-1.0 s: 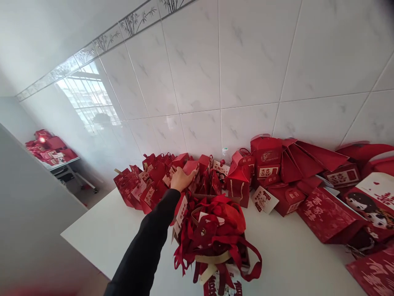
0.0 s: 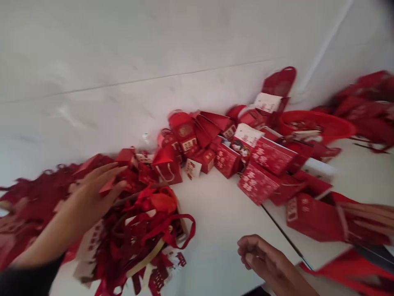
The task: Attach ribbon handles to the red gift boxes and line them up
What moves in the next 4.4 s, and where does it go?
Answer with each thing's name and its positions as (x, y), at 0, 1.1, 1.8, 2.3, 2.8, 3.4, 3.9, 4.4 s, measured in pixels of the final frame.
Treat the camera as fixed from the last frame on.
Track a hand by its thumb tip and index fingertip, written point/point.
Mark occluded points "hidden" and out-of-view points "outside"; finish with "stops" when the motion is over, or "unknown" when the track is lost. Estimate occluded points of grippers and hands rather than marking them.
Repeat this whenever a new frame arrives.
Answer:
red gift box with white-backed arched handle: (315, 219) (344, 233) (329, 245) (270, 240) (258, 231) (247, 223) (233, 216) (197, 197)
red floral gift box: (272, 156) (272, 156) (272, 156) (272, 156) (272, 156) (271, 159) (275, 161) (261, 215)
left hand: (131, 184)/(135, 170) (246, 259)/(253, 249) (301, 263)/(275, 216) (263, 253)/(234, 215) unknown

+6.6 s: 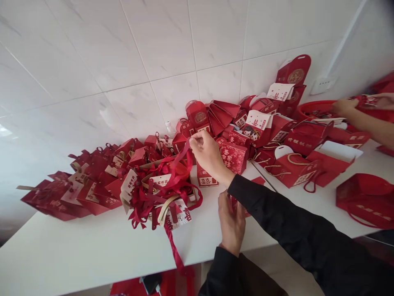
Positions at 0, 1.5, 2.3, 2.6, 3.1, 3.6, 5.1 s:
red strap handle: (183, 155) hidden (326, 291) outside (324, 295) (325, 294) (294, 257)
left hand: (242, 198)/(238, 193) (235, 193)/(244, 188) (291, 252)/(301, 250) (291, 254)/(304, 253) (291, 252)/(298, 250) (289, 251)/(296, 253) (289, 254)/(289, 259)
right hand: (191, 139)/(191, 140) outside (301, 253)/(290, 247) (301, 251)/(300, 268) (298, 248)/(299, 264) (300, 251)/(309, 270) (294, 252)/(302, 274)

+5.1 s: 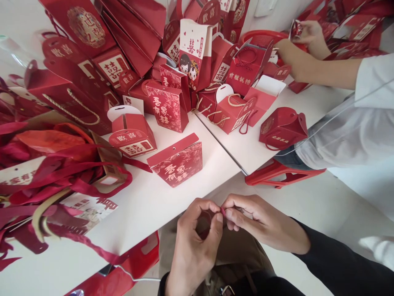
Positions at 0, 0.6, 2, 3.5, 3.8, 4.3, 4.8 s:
red floral gift box: (177, 161) (177, 161) (177, 161) (176, 174) (179, 181) (186, 181) (184, 182)
red strap handle: (223, 213) (215, 209) (216, 237) (181, 141) (175, 150) (189, 161) (197, 176)
left hand: (219, 212)/(220, 214) (211, 206)/(214, 211) (214, 205)/(213, 213) (169, 169)/(172, 165) (173, 172)/(179, 168) (195, 183)/(191, 182) (197, 189)/(192, 194)
right hand: (224, 210)/(229, 225) (220, 223)/(225, 236) (225, 209)/(210, 219) (183, 162)/(183, 164) (186, 161)/(184, 167) (202, 165)/(190, 144) (193, 165)/(181, 172)

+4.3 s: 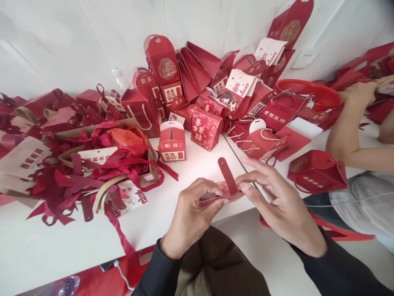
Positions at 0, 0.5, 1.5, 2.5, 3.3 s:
red strap handle: (227, 177) (234, 192) (238, 196) (235, 202) (233, 198)
left hand: (227, 199)/(225, 197) (231, 204)/(225, 208) (229, 204)/(223, 196) (228, 202)/(226, 197) (230, 200)/(223, 201)
right hand: (240, 184)/(234, 163) (231, 181)/(221, 185) (230, 194)/(228, 198) (233, 204)/(226, 194) (235, 195)/(228, 192)

